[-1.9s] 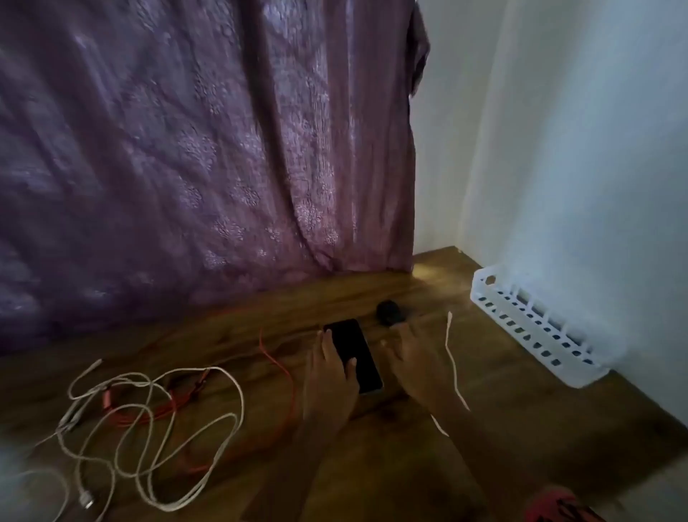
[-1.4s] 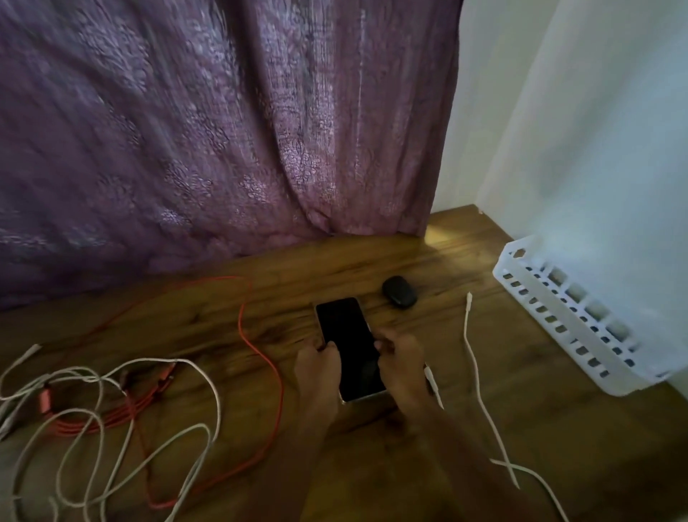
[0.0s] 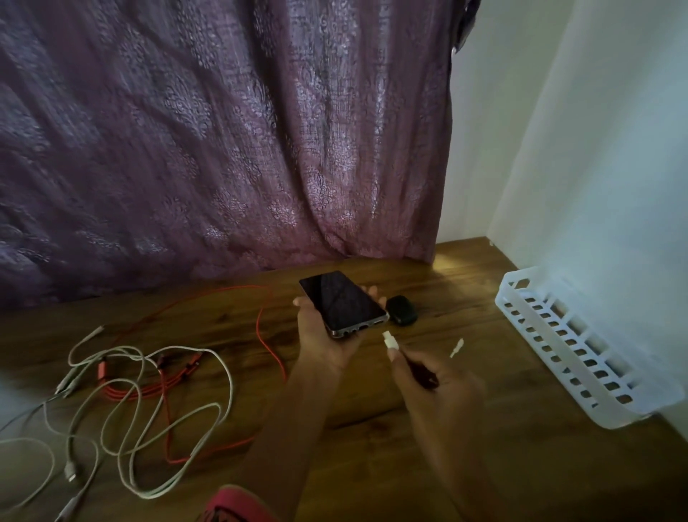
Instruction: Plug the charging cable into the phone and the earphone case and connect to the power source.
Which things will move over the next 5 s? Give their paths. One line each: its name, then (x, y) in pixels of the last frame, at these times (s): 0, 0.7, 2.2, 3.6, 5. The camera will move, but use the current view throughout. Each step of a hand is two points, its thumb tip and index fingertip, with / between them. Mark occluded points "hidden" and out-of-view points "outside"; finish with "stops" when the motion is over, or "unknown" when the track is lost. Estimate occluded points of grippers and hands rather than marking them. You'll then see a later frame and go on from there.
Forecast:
black smartphone: (343, 302) (361, 294) (349, 362) (361, 375) (361, 375)
black earphone case: (401, 310) (401, 310) (401, 310) (401, 310) (422, 263)
white charging cable: (391, 342) (381, 328) (410, 445) stops
white charging cable: (457, 348) hidden (437, 474) (508, 493) (461, 278)
left hand: (304, 290)/(352, 278) (318, 278)/(375, 269) (322, 346)/(334, 353) (384, 318)/(363, 303) (433, 286)/(440, 257)
right hand: (386, 356)/(386, 346) (378, 336)/(379, 341) (415, 386)/(426, 400) (434, 308)/(434, 305) (459, 294)/(465, 274)

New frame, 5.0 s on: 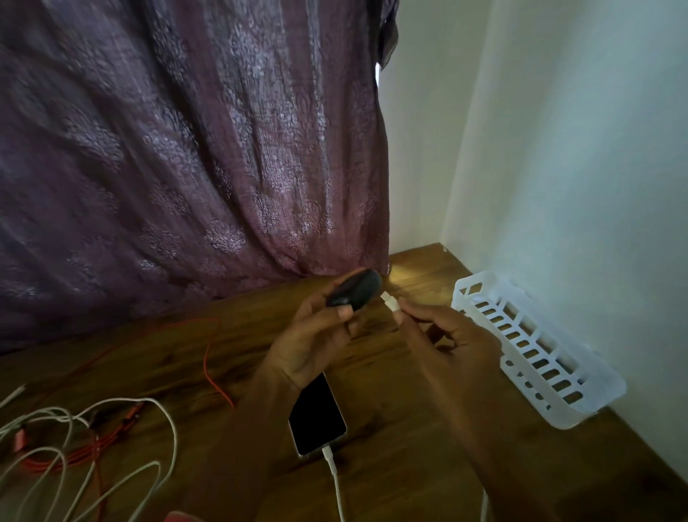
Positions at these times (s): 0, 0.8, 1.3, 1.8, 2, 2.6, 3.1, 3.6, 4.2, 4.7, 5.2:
black earphone case: (355, 291) (385, 270) (379, 269) (377, 271) (375, 270) (367, 293) (371, 335) (363, 355) stops
white charging cable: (392, 305) (434, 315) (420, 325) (407, 321) (400, 318) (430, 415) (422, 434) (420, 465) stops
left hand: (363, 318)/(375, 280) (379, 266)/(421, 252) (364, 225)/(416, 258) (363, 229)/(404, 257) (360, 228)/(402, 259) (349, 250)/(394, 275) (378, 351)/(364, 323) (360, 359)/(345, 330) (355, 378)/(332, 340) (427, 456)/(421, 402) outside
right hand: (394, 320)/(398, 299) (400, 305)/(405, 296) (386, 312)/(391, 308) (377, 308)/(385, 314) (369, 314)/(380, 310) (387, 305)/(388, 297) (387, 347)/(382, 343) (378, 354)/(381, 366) (376, 359)/(381, 372) (458, 440)/(457, 427) outside

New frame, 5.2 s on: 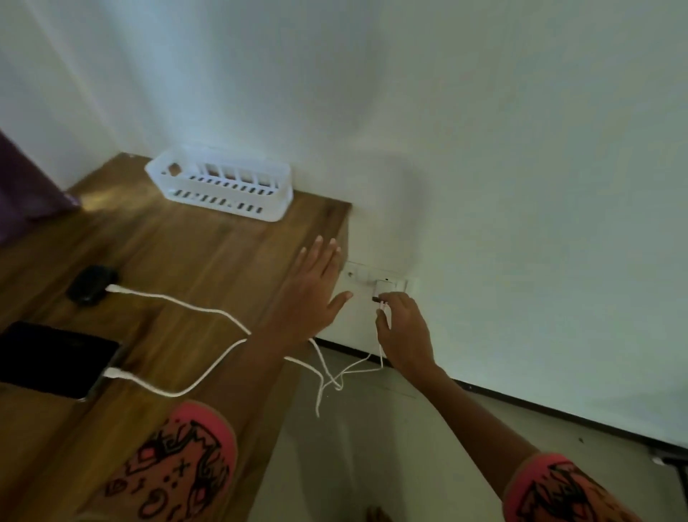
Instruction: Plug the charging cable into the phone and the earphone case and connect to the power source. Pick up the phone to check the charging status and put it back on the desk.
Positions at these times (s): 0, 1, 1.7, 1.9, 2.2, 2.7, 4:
left hand: (349, 291)/(332, 259) (357, 279)/(347, 227) (355, 274)/(346, 223) (351, 275)/(335, 226) (342, 317)/(321, 269) (251, 356)/(202, 312) (36, 393)/(14, 378)
right hand: (384, 313)/(384, 296) (403, 319)/(406, 288) (407, 323)/(403, 290) (405, 328)/(398, 292) (400, 324)/(396, 279) (317, 312)/(320, 261) (93, 324)/(83, 329)

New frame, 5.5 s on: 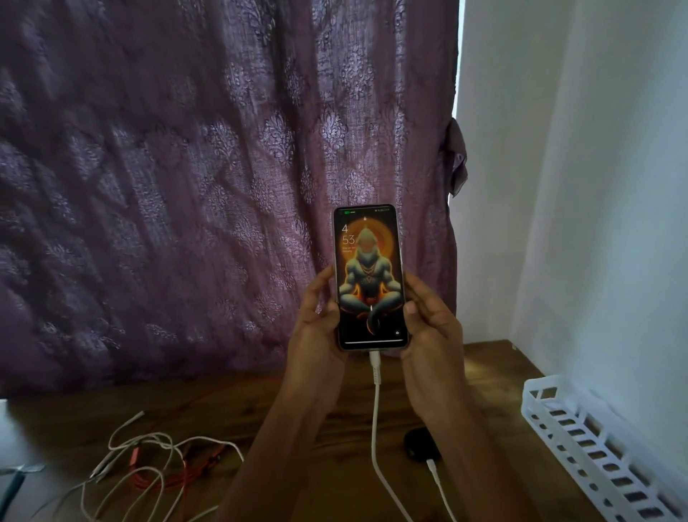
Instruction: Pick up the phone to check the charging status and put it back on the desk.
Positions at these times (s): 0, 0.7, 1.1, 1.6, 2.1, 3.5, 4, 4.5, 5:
black smartphone: (370, 278) (368, 277) (367, 278) (367, 280) (365, 281) (361, 383) (363, 463) (366, 486) (364, 489)
left hand: (342, 300)/(339, 265) (340, 301)/(338, 264) (338, 301)/(337, 265) (341, 306)/(336, 265) (338, 308)/(336, 267) (338, 410)/(341, 376) (337, 486)/(340, 450) (342, 503)/(334, 473) (343, 506)/(337, 474)
right hand: (403, 306)/(396, 275) (402, 305)/(397, 273) (401, 307)/(396, 275) (400, 309)/(395, 278) (399, 310)/(395, 278) (391, 409)/(386, 382) (390, 485)/(386, 454) (392, 499)/(389, 472) (391, 501)/(390, 477)

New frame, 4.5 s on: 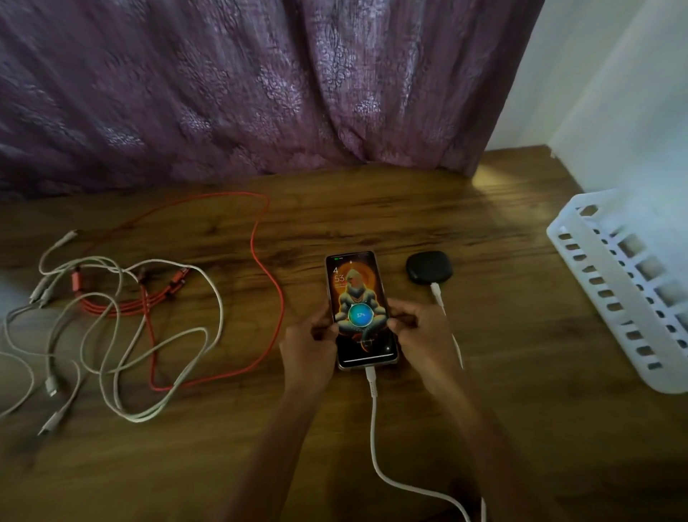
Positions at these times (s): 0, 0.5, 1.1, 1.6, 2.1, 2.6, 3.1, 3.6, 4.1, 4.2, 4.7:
black earphone case: (428, 267) (428, 267) (428, 268) (441, 243) outside hidden hidden hidden hidden hidden hidden
left hand: (334, 325)/(323, 296) (334, 327)/(327, 298) (425, 282)/(415, 245) (431, 260)/(430, 215) (510, 84)/outside unknown
right hand: (390, 320)/(387, 294) (389, 322)/(388, 299) (448, 282)/(436, 239) (452, 266)/(449, 217) (575, 79)/outside unknown

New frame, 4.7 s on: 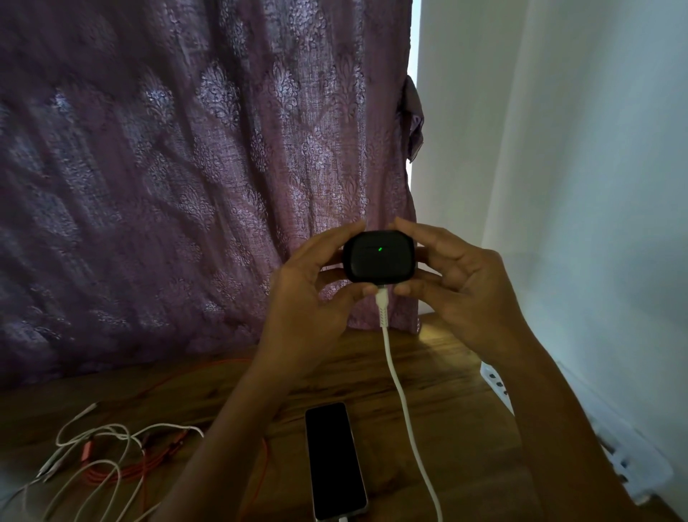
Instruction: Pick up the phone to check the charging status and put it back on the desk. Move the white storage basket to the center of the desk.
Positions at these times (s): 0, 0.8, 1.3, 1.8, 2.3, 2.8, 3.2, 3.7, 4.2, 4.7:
black earphone case: (380, 256) (382, 263) (381, 265) (379, 305) (384, 399) (387, 407) stops
white plastic storage basket: (602, 433) (602, 433) (602, 433) (602, 433) (602, 433) (602, 433) (602, 433) (541, 420) (533, 410) (382, 411)
left hand: (373, 290)/(366, 224) (379, 295)/(369, 230) (375, 297)/(369, 232) (374, 331)/(368, 281) (383, 410)/(374, 378) (384, 413)/(372, 381) (400, 396)/(393, 363) (563, 424)/(534, 413) (551, 434)/(524, 409) (362, 470)/(367, 441)
right hand: (395, 286)/(401, 218) (395, 291)/(401, 226) (395, 293)/(400, 228) (392, 327)/(387, 281) (395, 416)/(389, 379) (400, 419)/(394, 385) (430, 391)/(434, 366) (605, 429)/(611, 410) (601, 422)/(600, 403) (424, 434)/(420, 412)

